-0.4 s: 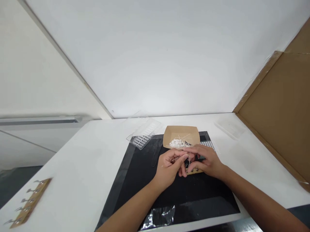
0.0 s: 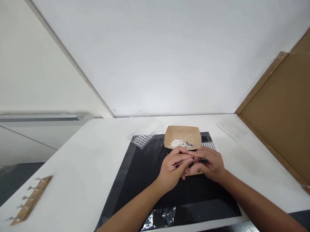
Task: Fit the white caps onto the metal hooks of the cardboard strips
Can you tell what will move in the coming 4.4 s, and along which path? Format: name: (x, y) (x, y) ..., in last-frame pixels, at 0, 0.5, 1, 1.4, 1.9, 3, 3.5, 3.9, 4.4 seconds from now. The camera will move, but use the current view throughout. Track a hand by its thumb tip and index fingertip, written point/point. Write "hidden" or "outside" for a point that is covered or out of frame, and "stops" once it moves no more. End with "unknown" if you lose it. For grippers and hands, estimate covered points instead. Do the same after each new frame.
thin wooden stick: (181, 162) (185, 163) (189, 159) (192, 157) (195, 153) (194, 159) (194, 160) (193, 160) (190, 151)
small dark strip with white dots: hidden hidden hidden hidden (192, 152) (187, 156) (189, 158) (189, 159) (187, 151)
left hand: (191, 161)/(196, 160) (193, 167)/(198, 161) (187, 161)/(196, 157) (189, 164)/(198, 160) (186, 159)/(190, 156) (189, 163)/(185, 157) (189, 160)/(183, 158) (190, 164)/(182, 161) (187, 154)/(183, 149)
right hand: (189, 166)/(188, 154) (191, 163)/(191, 159) (196, 160)/(196, 158) (197, 157)/(198, 162) (203, 150)/(203, 153) (197, 161)/(201, 166) (196, 162)/(197, 166) (197, 161)/(200, 166) (195, 154)/(197, 156)

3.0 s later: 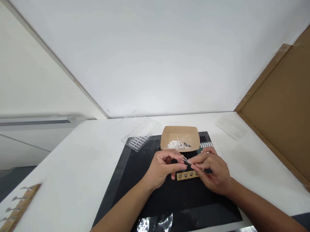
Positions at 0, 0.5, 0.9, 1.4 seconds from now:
thin wooden stick: (192, 164) (191, 164) (190, 165) (188, 155)
left hand: (186, 168)/(183, 160) (186, 164)/(181, 161) (187, 169)/(179, 165) (185, 157)/(180, 152)
right hand: (195, 165)/(199, 172) (194, 166)/(195, 171) (195, 165)/(198, 171) (193, 157)/(195, 160)

